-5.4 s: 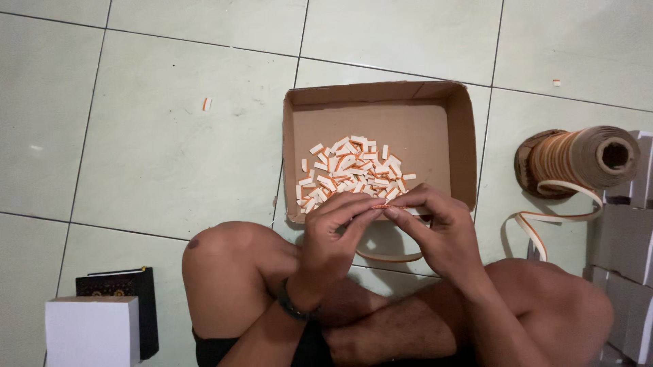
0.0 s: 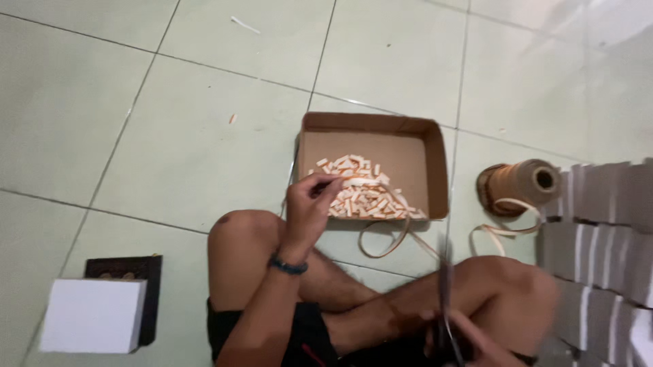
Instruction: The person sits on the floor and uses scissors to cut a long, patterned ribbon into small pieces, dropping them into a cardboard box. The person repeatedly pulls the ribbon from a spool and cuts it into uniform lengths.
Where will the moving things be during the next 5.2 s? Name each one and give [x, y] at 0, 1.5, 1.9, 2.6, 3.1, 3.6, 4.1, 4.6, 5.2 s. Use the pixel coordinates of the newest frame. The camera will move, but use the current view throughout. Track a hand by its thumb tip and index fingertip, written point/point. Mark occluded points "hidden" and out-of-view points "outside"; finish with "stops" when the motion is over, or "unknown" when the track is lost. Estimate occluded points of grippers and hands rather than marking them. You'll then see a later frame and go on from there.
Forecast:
black-handled scissors: [445, 304] [363, 190] [362, 193] [363, 193] [362, 191] [392, 192] [401, 179] [405, 164] [412, 167]
long white and orange ribbon: [406, 222] [413, 197] [412, 198] [413, 197] [412, 197] [386, 174] [386, 259] [389, 241] [383, 243]
left hand: [342, 187]/[343, 185] [355, 178]/[359, 180] [355, 177]/[356, 179] [357, 178]/[358, 180] [353, 178]/[356, 180] [354, 179]/[355, 175] [361, 187]/[342, 163] [358, 183]/[349, 165] [364, 176]/[369, 167]
right hand: outside/[425, 322] [352, 218]/[347, 212] [349, 221]/[348, 211] [352, 219]/[349, 210] [353, 218]/[350, 216] [372, 214]/[377, 208] [394, 201]/[404, 190] [387, 186]/[388, 183] [403, 191]/[396, 182]

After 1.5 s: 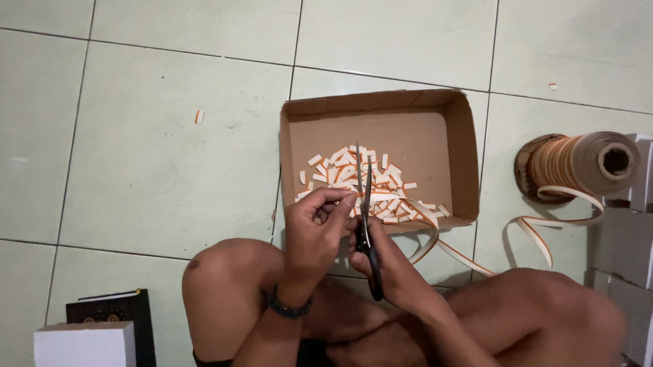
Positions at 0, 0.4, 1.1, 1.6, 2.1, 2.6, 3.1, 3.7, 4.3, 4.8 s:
black-handled scissors: [365, 212] [365, 214] [365, 216] [364, 213] [404, 207] [416, 173] [419, 169] [429, 172] [462, 194] [477, 183]
long white and orange ribbon: [434, 224] [432, 227] [434, 226] [432, 225] [395, 183] [404, 277] [405, 277] [397, 289] [407, 197] [430, 240]
left hand: [352, 203]/[357, 203] [350, 203]/[353, 203] [353, 205]/[356, 204] [348, 203]/[354, 203] [351, 203]/[352, 195] [361, 210]/[334, 173] [357, 204]/[343, 176] [362, 203]/[368, 190] [346, 199]/[349, 196] [358, 205]/[362, 201]
right hand: [353, 259]/[347, 240] [349, 259]/[349, 237] [352, 261]/[350, 236] [354, 257]/[352, 244] [380, 243]/[387, 228] [409, 205]/[421, 186] [396, 204]/[399, 194] [419, 208]/[409, 193] [423, 188]/[447, 174] [432, 200]/[447, 185]

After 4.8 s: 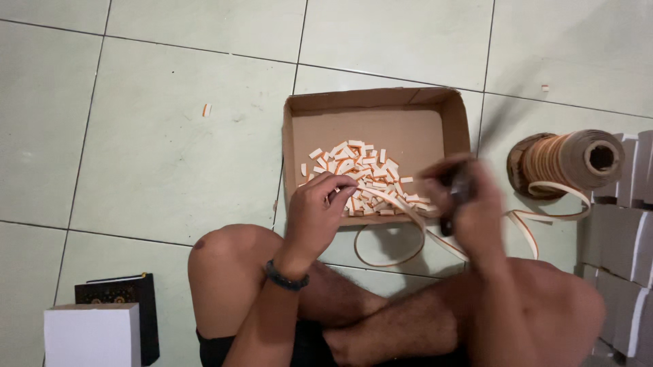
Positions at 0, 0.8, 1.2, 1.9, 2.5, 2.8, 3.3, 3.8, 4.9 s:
black-handled scissors: [464, 173] [406, 176] [405, 176] [414, 171] [410, 177] [413, 176] [396, 174] [372, 238] [360, 209]
long white and orange ribbon: [420, 226] [393, 282] [392, 277] [391, 274] [391, 271] [391, 270] [390, 270] [412, 218] [421, 212]
left hand: [354, 193]/[358, 190] [366, 200]/[362, 178] [371, 201]/[372, 195] [371, 205]/[375, 196] [373, 202]/[377, 196] [373, 202]/[376, 197] [373, 207]/[375, 201] [335, 179]/[336, 177] [347, 188]/[348, 180]
right hand: [423, 189]/[437, 175] [381, 207]/[389, 189] [380, 209]/[387, 188] [382, 208]/[394, 184] [380, 211]/[391, 188] [383, 207]/[395, 183] [377, 210]/[386, 185] [366, 273]/[362, 257] [352, 237]/[348, 227]

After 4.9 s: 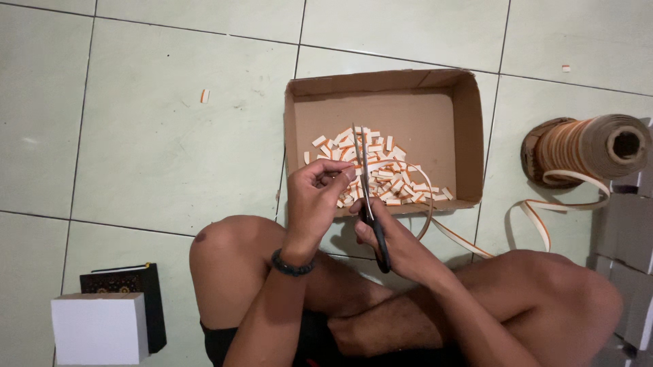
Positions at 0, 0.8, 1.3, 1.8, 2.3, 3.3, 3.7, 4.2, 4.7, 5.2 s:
black-handled scissors: [366, 199] [366, 194] [374, 184] [410, 163] [406, 161] [396, 162] [420, 159] stops
long white and orange ribbon: [431, 204] [432, 205] [426, 196] [390, 263] [390, 262] [398, 263] [398, 272] stops
left hand: [353, 177]/[353, 169] [353, 177]/[355, 169] [348, 174]/[348, 168] [355, 181]/[343, 162] [355, 180]/[354, 174] [380, 193]/[385, 186] [385, 188]/[384, 177] [380, 188]/[385, 182] [382, 186]/[388, 186] [385, 188]/[392, 188]
right hand: [357, 229]/[353, 218] [357, 224]/[354, 221] [357, 216]/[375, 203] [417, 191]/[424, 174] [414, 192]/[420, 172] [391, 196]/[392, 172] [392, 195]/[406, 170] stops

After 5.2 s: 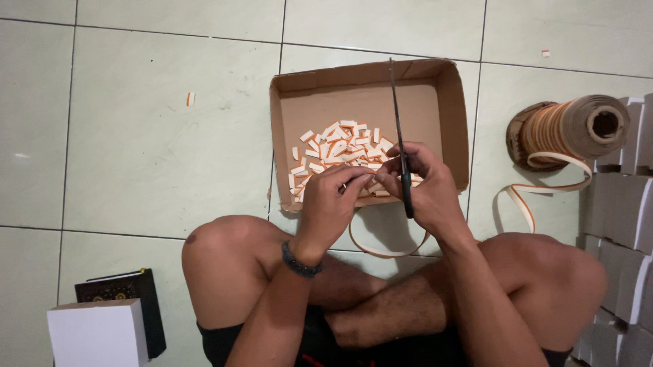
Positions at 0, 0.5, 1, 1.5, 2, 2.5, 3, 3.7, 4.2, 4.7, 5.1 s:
black-handled scissors: [401, 148] [398, 148] [392, 149] [425, 160] [363, 203] [354, 185] [353, 183] [355, 183] [356, 180] [406, 146] [404, 143]
long white and orange ribbon: [388, 256] [388, 256] [388, 255] [381, 241] [401, 189] [412, 187] [410, 186] [412, 184] [410, 189] [384, 244] [381, 242]
left hand: [370, 178]/[376, 177] [371, 180]/[375, 178] [372, 186]/[377, 178] [343, 169]/[346, 168] [321, 163]/[325, 158] [335, 165]/[337, 164] [338, 166]/[339, 164] [342, 168]/[343, 167] [343, 169]/[344, 167] [340, 171]/[338, 154] [339, 172]/[343, 166]
right hand: [377, 185]/[388, 159] [378, 187]/[387, 160] [377, 190]/[384, 164] [397, 201]/[399, 177] [357, 236]/[359, 228] [345, 217]/[345, 208] [347, 215]/[345, 209] [347, 208]/[343, 209] [349, 205]/[345, 210] [410, 185]/[416, 158] [405, 178]/[416, 162]

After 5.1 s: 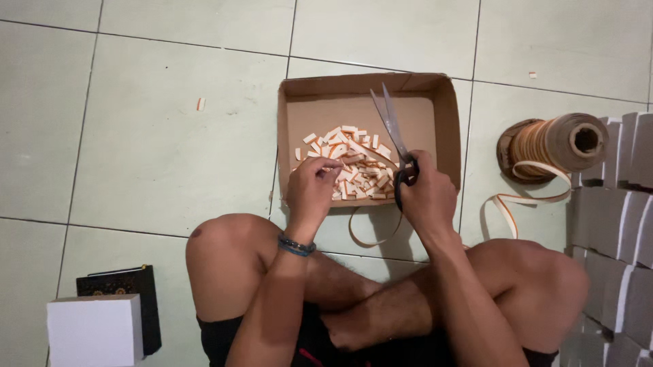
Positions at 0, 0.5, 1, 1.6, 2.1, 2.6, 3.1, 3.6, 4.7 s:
black-handled scissors: [401, 151] [387, 161] [396, 160] [390, 152] [391, 152] [394, 151] [393, 150] [392, 156] [402, 143]
left hand: [339, 176]/[343, 171] [335, 169]/[331, 155] [335, 172]/[335, 168] [364, 179]/[366, 169] [366, 175]/[368, 171] [366, 178]/[369, 174] [365, 178]/[370, 180] [365, 180]/[370, 181] [347, 176]/[350, 173]
right hand: [401, 184]/[412, 169] [393, 191]/[397, 172] [402, 193]/[405, 167] [369, 187]/[383, 167] [370, 186]/[382, 165] [372, 186]/[385, 163] [371, 185]/[385, 163] [370, 189]/[384, 166] [380, 175]/[396, 151]

